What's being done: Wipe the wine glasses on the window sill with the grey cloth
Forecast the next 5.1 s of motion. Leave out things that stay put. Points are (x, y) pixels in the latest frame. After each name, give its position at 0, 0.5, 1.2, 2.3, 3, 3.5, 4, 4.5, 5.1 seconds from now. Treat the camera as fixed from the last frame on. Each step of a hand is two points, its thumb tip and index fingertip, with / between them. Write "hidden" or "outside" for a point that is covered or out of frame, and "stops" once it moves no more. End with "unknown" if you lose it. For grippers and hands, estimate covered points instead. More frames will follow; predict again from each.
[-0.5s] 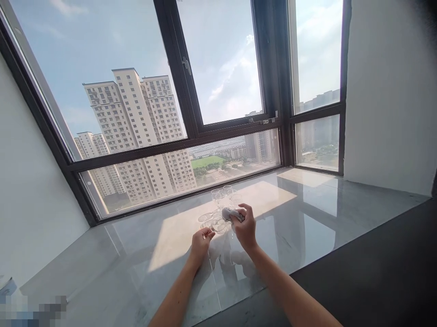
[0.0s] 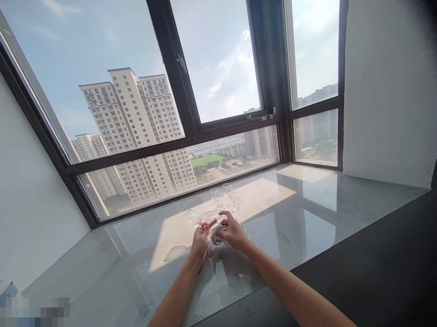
grey cloth: (218, 235) (256, 206) (255, 209) (254, 212) (252, 213) (252, 214) (252, 216) stops
clear wine glass: (193, 220) (205, 217) (225, 205) (224, 210) stops
left hand: (208, 223)/(213, 225) (212, 229)/(211, 225) (228, 221)/(225, 222) (245, 238)/(237, 246) (245, 237)/(236, 245) (239, 232)/(233, 243) (237, 230)/(233, 242) (228, 224)/(220, 219) (228, 226)/(226, 227)
right hand: (219, 233)/(218, 217) (257, 205)/(259, 192) (259, 209)/(259, 196) (258, 217)/(257, 203) (256, 218)/(252, 202) (252, 214)/(254, 198) (257, 215)/(252, 204) (257, 216)/(254, 205) (260, 222)/(255, 204)

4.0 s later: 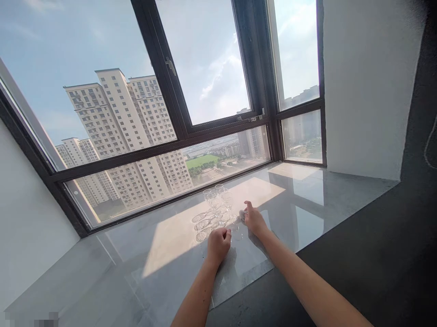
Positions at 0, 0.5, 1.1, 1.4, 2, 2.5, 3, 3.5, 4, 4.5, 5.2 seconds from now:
clear wine glass: (215, 211) (215, 211) (213, 211) (173, 220) (158, 218) (159, 218) (159, 218) (159, 218) (159, 218) (159, 218) hidden
clear wine glass: hidden hidden hidden (211, 204) (211, 204) (211, 204) (209, 206) (156, 223) stops
clear wine glass: (227, 214) (227, 214) (227, 214) (227, 214) (227, 214) (227, 214) (227, 214) (227, 214) (227, 214) (227, 214) (148, 238)
left hand: (228, 230)/(225, 242) (220, 225)/(213, 220) (221, 226)/(219, 227) (182, 232)/(180, 235) (163, 231)/(163, 230) (212, 221)/(208, 216) (215, 220)/(214, 222) (165, 237)/(164, 241) (182, 231)/(182, 236) (243, 227)/(239, 218) (167, 258)/(161, 249)

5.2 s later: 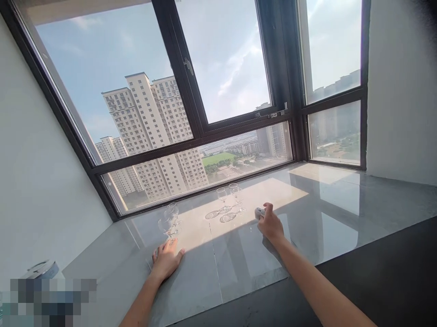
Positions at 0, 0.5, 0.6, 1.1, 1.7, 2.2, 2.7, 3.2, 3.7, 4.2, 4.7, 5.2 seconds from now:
clear wine glass: (236, 202) (236, 202) (236, 202) (237, 204) (190, 212) (187, 207) stops
clear wine glass: (221, 193) (221, 193) (221, 193) (221, 193) (221, 193) (221, 193) (221, 193) (223, 195) (198, 214) (186, 219) hidden hidden
clear wine glass: (234, 191) (234, 191) (234, 191) (234, 191) (234, 191) (234, 191) (234, 191) (234, 191) (234, 191) (234, 191) (235, 192) (216, 211)
left hand: (182, 248)/(177, 239) (225, 245)/(222, 234) (238, 234)/(234, 222) (250, 219)/(248, 214) (205, 229)/(201, 226) (200, 219)/(196, 216) (201, 221)/(195, 219) (234, 213)/(230, 207) (213, 235)/(209, 228) (204, 227)/(205, 227) (245, 210)/(241, 202) (233, 232)/(230, 224)

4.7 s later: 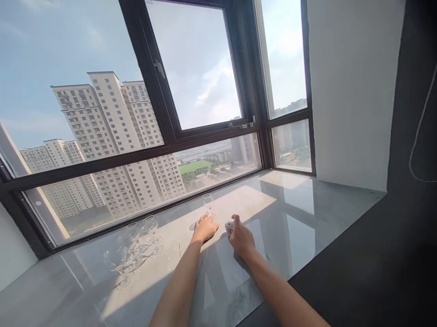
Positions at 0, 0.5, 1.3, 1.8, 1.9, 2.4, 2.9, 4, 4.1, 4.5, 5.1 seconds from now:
grey cloth: (230, 227) (231, 227) (230, 232) (229, 234) (230, 234) (227, 236) (206, 246) (188, 232) (190, 228) (193, 228) (183, 238)
clear wine glass: (208, 203) (186, 229) hidden hidden hidden hidden hidden hidden hidden (134, 255) (167, 239)
left hand: (219, 223)/(215, 214) (205, 252)/(202, 242) (163, 281)/(164, 289) (168, 282)/(167, 300) (168, 281)/(167, 298) (168, 280)/(167, 297) (167, 279)/(165, 298) (165, 276)/(160, 294) (163, 274)/(158, 294) (148, 265)/(138, 262) (163, 251)/(168, 255)
right hand: (235, 228)/(232, 219) (237, 228)/(234, 220) (228, 229)/(232, 221) (233, 231)/(229, 221) (234, 231)/(229, 221) (232, 238)/(230, 225) (214, 244)/(207, 219) (192, 230)/(191, 216) (195, 229)/(193, 214) (197, 228)/(194, 216) (185, 241)/(186, 227)

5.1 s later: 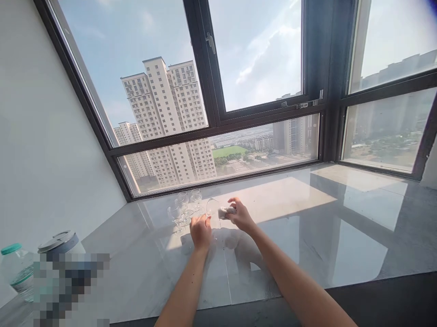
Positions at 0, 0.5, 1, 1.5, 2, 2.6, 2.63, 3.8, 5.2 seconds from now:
grey cloth: (226, 212) (231, 206) (227, 214) (230, 211) (230, 208) (219, 225) (220, 226) (233, 202) (258, 194)
clear wine glass: (212, 209) (222, 218) (214, 210) (218, 217) (223, 212) (196, 208) (196, 208) (219, 211) (243, 190)
left hand: (208, 217)/(211, 222) (211, 222)/(217, 224) (209, 219)/(212, 220) (207, 222)/(214, 220) (217, 219)/(219, 223) (209, 210)/(214, 213) (209, 210)/(214, 213) (213, 222)/(216, 221) (250, 214)/(249, 209)
right hand: (228, 214)/(229, 203) (232, 208)/(234, 200) (227, 215)/(230, 204) (231, 212)/(233, 202) (232, 207)/(236, 199) (219, 225)/(221, 214) (220, 224)/(222, 213) (231, 203)/(239, 197) (257, 193)/(266, 193)

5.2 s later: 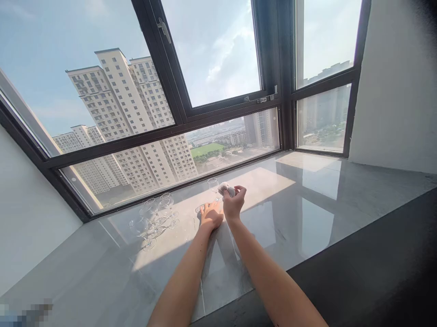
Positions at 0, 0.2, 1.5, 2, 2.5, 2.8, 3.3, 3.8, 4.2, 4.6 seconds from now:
grey cloth: (227, 190) (223, 193) (205, 208) (200, 208) (207, 205) (201, 220) (210, 204) (197, 214) (199, 211) (196, 215)
clear wine glass: hidden hidden (174, 210) (193, 224) (190, 214) (197, 219) (193, 213) (199, 225) (181, 210) (165, 213)
left hand: (224, 211)/(222, 206) (208, 208)/(208, 205) (172, 222)/(172, 213) (187, 225)/(191, 224) (181, 224)/(187, 224) (189, 230)/(193, 230) (188, 222)/(194, 228) (194, 232)/(193, 240) (185, 220)/(189, 224) (180, 216)/(183, 219)
right hand: (226, 190)/(234, 188) (223, 192)/(230, 189) (205, 209)/(210, 202) (201, 210)/(205, 202) (206, 207)/(211, 199) (200, 220)/(204, 208) (207, 199)/(216, 194) (198, 216)/(199, 208) (199, 211)/(207, 203) (196, 217)/(202, 208)

